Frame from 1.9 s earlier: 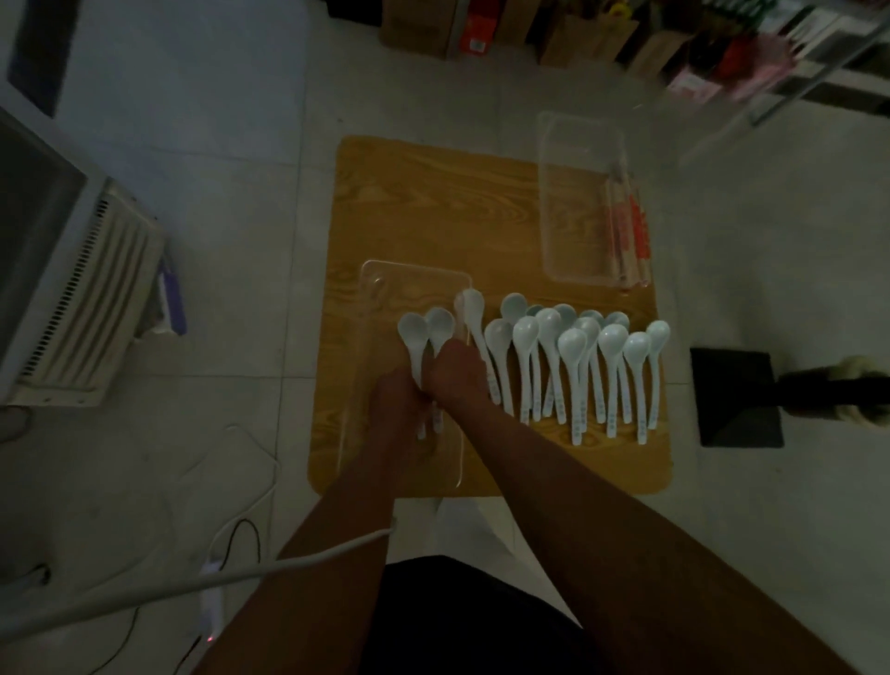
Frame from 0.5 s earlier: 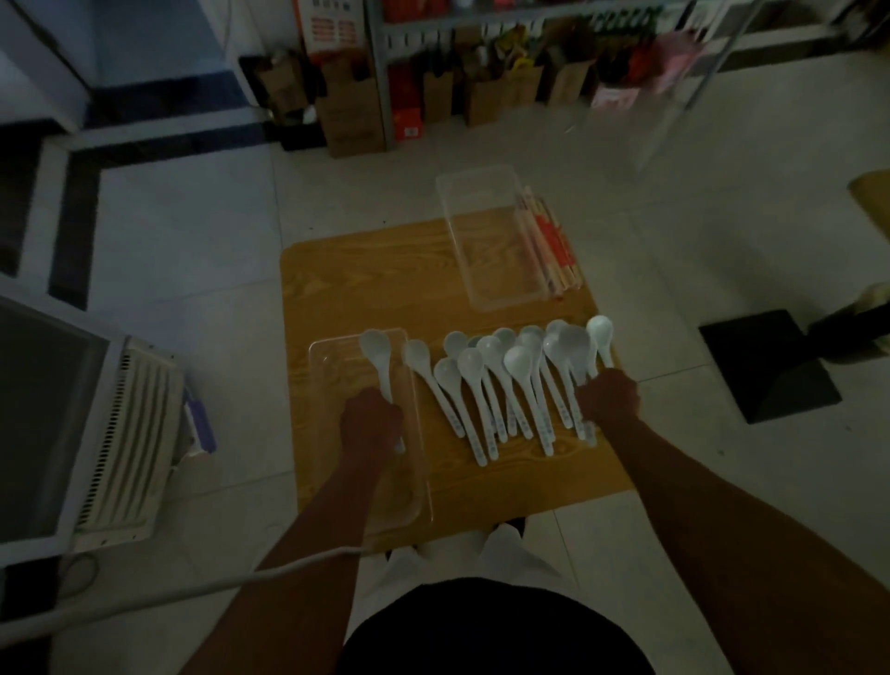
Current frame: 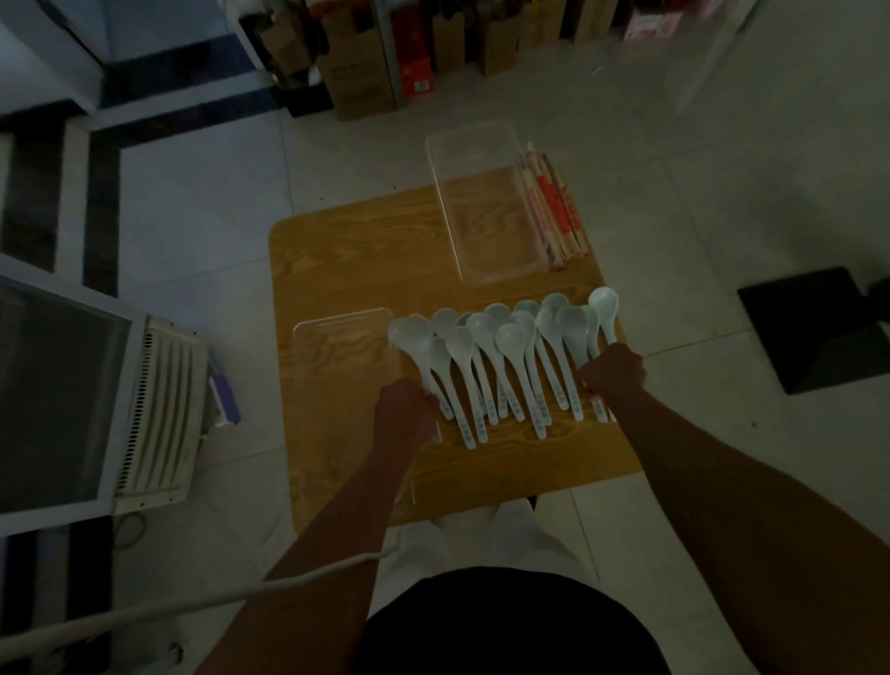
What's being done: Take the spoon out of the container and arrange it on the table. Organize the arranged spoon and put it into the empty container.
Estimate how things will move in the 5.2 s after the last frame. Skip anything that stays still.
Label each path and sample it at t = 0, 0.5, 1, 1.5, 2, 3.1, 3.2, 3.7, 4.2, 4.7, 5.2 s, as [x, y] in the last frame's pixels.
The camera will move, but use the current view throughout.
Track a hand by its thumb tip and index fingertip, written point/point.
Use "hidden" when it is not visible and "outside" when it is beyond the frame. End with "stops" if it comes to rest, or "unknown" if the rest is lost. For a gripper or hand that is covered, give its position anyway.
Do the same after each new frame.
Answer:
clear plastic container: [350, 418] [350, 418] [350, 418] [350, 418] [350, 418] [309, 252] [307, 242] [301, 233] stops
white ceramic spoon: [424, 369] [467, 368] [465, 364] [466, 373] stops
left hand: [427, 394]/[425, 407] [484, 389]/[484, 406] [490, 383]/[490, 390] [416, 371]/[419, 373] [289, 429]/[279, 428] [257, 260]/[257, 259] [256, 249]/[255, 249] [252, 244]/[251, 246] [226, 315]/[236, 327] [270, 480]/[274, 489] [281, 569]/[295, 579]
right hand: [585, 369]/[595, 375] [590, 365]/[596, 369] [586, 366]/[593, 375] [489, 352]/[499, 373] [393, 407]/[407, 418] [347, 235]/[355, 240] [345, 224]/[353, 229] [340, 215]/[348, 220] [376, 243]/[378, 254] [438, 337]/[441, 358] [471, 355]/[473, 379]

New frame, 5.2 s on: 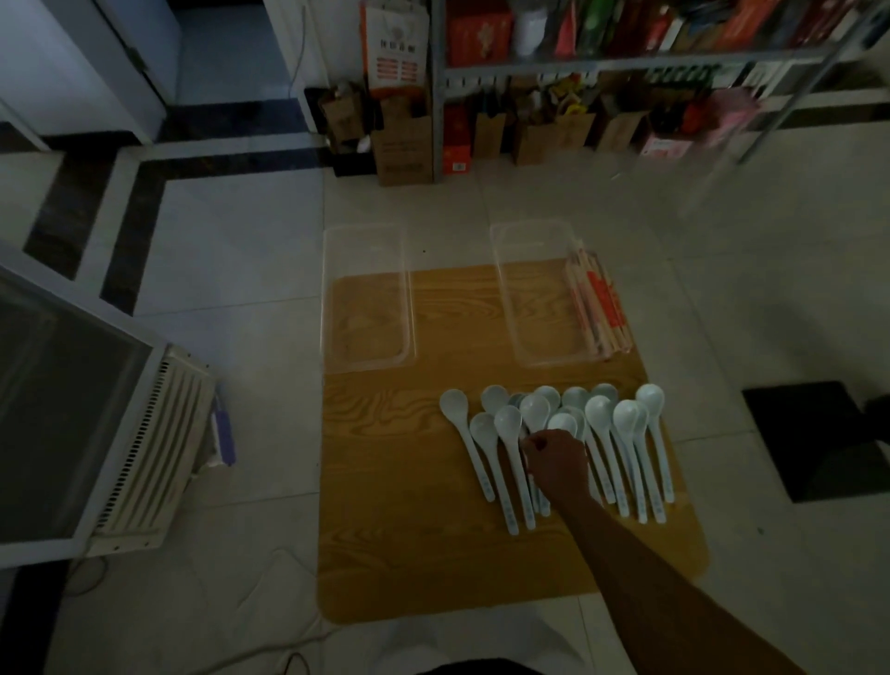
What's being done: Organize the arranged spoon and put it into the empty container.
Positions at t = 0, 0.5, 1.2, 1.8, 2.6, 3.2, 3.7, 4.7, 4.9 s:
white ceramic spoon: [469, 440] [469, 440] [460, 437] [456, 438] [465, 427] [457, 376] [465, 328] [490, 308] [491, 310]
white ceramic spoon: [495, 465] [495, 465] [489, 462] [467, 436] [471, 425] [463, 375] [471, 325] [497, 305] [498, 307]
left hand: [305, 655]/[316, 669] [459, 459]/[459, 462] [468, 447]/[470, 461] [460, 458]/[462, 476] [469, 440]/[470, 448] [460, 391]/[457, 399] [468, 340]/[463, 342] [495, 314]/[486, 318] [495, 316]/[487, 320]
right hand: [526, 438]/[527, 463] [513, 456]/[513, 472] [490, 477]/[502, 488] [474, 455]/[476, 472] [473, 463]/[470, 459] [462, 424]/[462, 427] [457, 401]/[457, 401] [506, 413]/[502, 400] [513, 416]/[509, 402]

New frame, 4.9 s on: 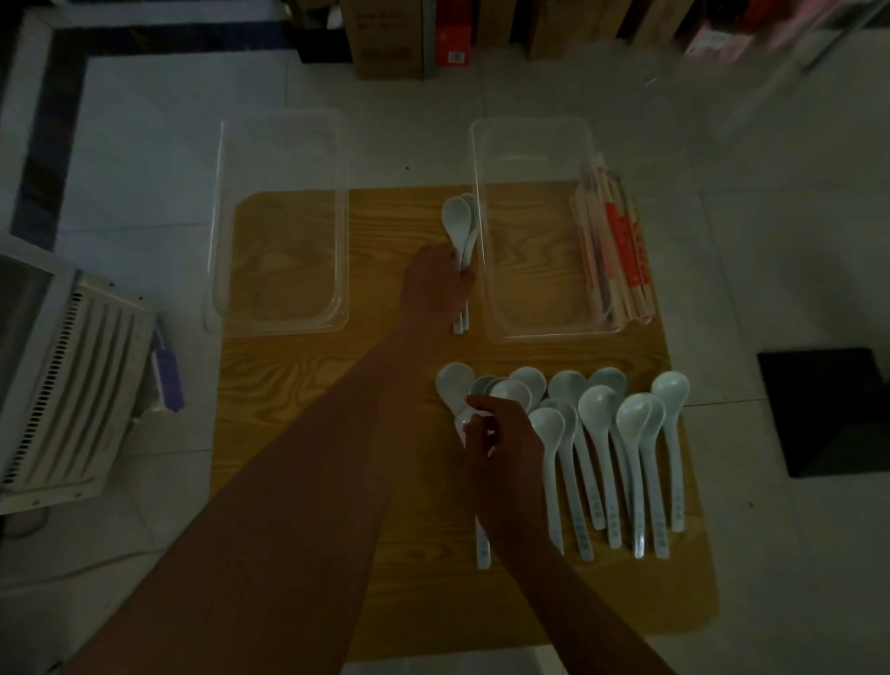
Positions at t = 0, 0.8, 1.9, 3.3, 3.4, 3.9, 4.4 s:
white ceramic spoon: [480, 487] [480, 487] [469, 489] [408, 447] [411, 440] [410, 436] [418, 425]
white ceramic spoon: [509, 446] [509, 446] [500, 447] [428, 428] [431, 437] [427, 427] [432, 416]
left hand: [466, 263]/[455, 267] [408, 338]/[402, 323] [473, 490]/[473, 520] [410, 452]/[413, 470] [407, 458]/[412, 475] [406, 447]/[411, 444] [419, 436]/[422, 428]
right hand: [475, 416]/[471, 395] [521, 477]/[520, 464] [493, 471]/[493, 487] [434, 472]/[431, 497] [431, 467]/[433, 488] [428, 457]/[427, 472] [419, 473]/[420, 464]

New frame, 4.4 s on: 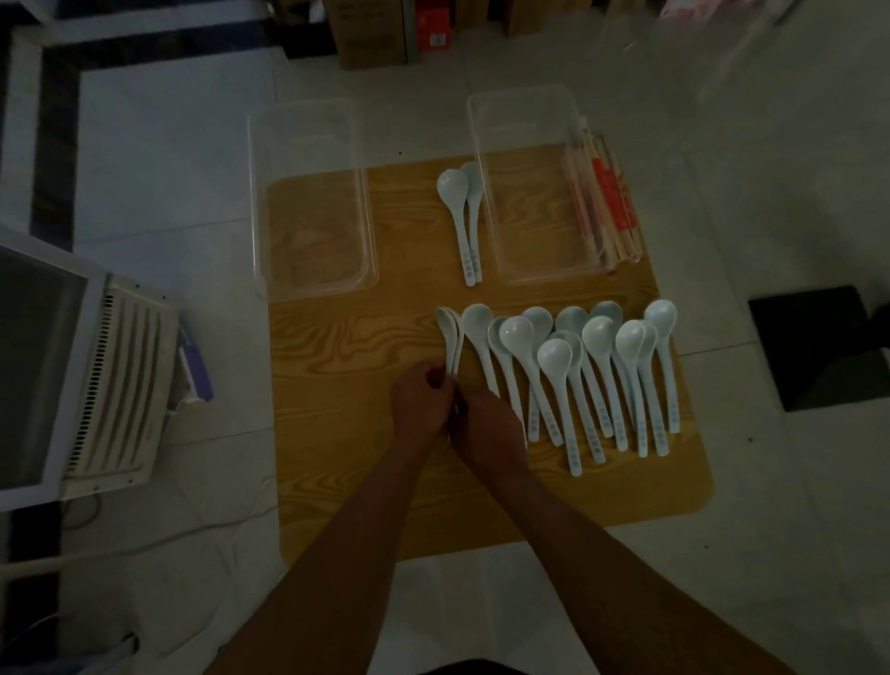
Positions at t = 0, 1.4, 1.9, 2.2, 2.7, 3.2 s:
white ceramic spoon: [449, 358] [440, 228] [458, 214] [457, 215] [455, 217] [450, 221]
white ceramic spoon: [458, 356] [448, 225] [466, 212] stops
left hand: [449, 371]/[450, 366] [445, 242]/[444, 249] [461, 222]/[452, 219] [463, 226]/[448, 208] [466, 224]/[446, 210] [457, 234]/[443, 222]
right hand: [452, 402]/[451, 396] [459, 373]/[457, 380] [460, 389]/[459, 384] [456, 397]/[456, 389] [459, 387]/[458, 380] [466, 393]/[463, 376]

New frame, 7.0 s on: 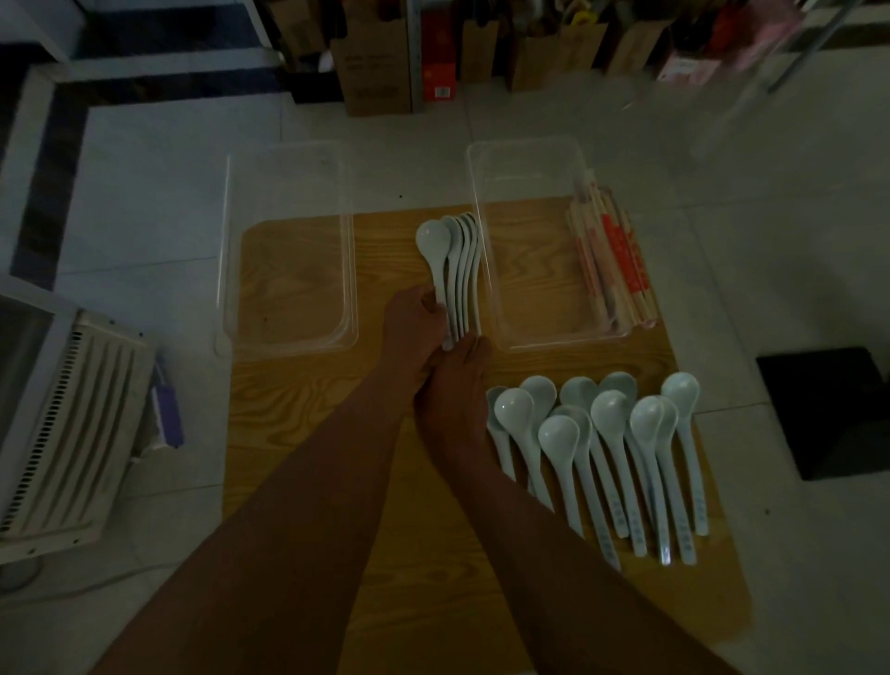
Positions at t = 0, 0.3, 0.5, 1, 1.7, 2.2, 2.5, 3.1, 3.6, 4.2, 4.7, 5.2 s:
white ceramic spoon: [503, 448] [503, 448] [503, 448] [503, 448] [464, 426] [418, 328] [426, 284] [442, 271] stops
white ceramic spoon: [530, 455] [530, 455] [530, 455] [533, 456] [496, 443] [496, 443] [496, 443] [496, 443] [496, 443] [496, 443] [496, 443] [495, 459]
left hand: [434, 302]/[433, 293] [439, 318]/[444, 317] [438, 355]/[448, 346] [489, 473]/[487, 467] [484, 441]/[478, 448] [419, 341]/[424, 360] [421, 293]/[423, 308] [430, 281]/[430, 269] [440, 280]/[434, 268] [444, 283]/[433, 272] [438, 318]/[430, 302] [437, 396]/[441, 387]
right hand: [441, 366]/[474, 337] [458, 395]/[468, 359] [491, 422]/[500, 402] [526, 486]/[556, 465] [488, 449]/[487, 457] [430, 373]/[456, 361] [435, 334]/[484, 318] [437, 325]/[478, 306] [436, 328]/[475, 309] [439, 325]/[480, 308] [424, 379]/[458, 333] [491, 488]/[506, 485]

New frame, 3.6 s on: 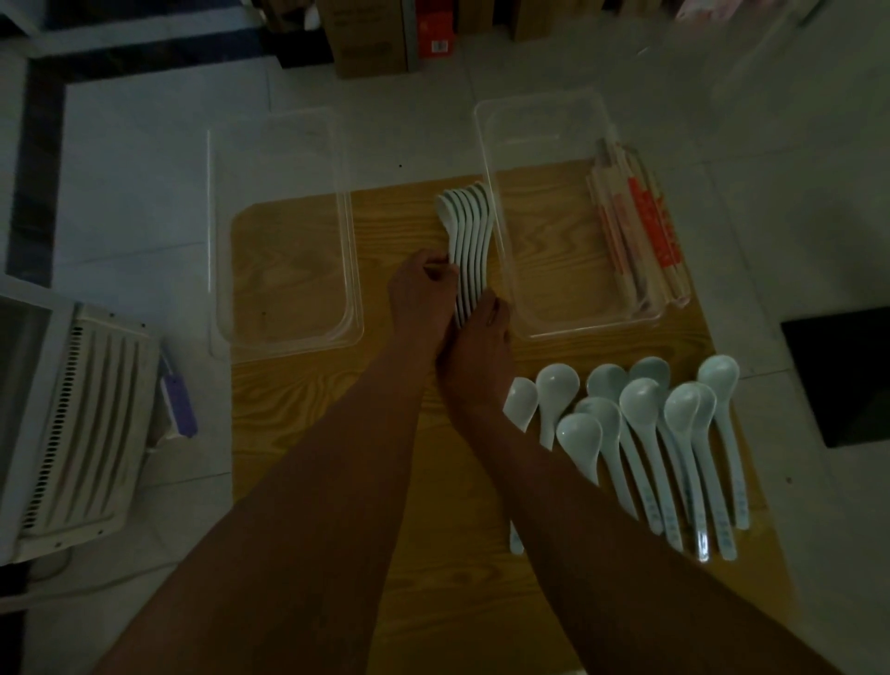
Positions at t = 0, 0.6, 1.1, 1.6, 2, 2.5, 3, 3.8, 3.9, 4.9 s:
white ceramic spoon: [517, 438] [517, 438] [517, 438] [518, 455] [488, 460] [442, 422] [424, 318] [440, 250] [441, 250] [442, 261]
left hand: [451, 262]/[443, 249] [455, 265]/[442, 252] [450, 304]/[440, 286] [453, 390]/[457, 379] [468, 456]/[465, 447] [450, 438]/[446, 439] [427, 336]/[422, 337] [433, 265]/[433, 259] [434, 268]/[435, 259] [443, 288]/[434, 276]
right hand: [448, 316]/[490, 292] [451, 312]/[495, 291] [438, 374]/[473, 322] [515, 487]/[531, 483] [486, 502]/[494, 510] [449, 464]/[446, 474] [463, 371]/[495, 337] [456, 314]/[487, 279] [459, 316]/[489, 279] [472, 345]/[497, 310]

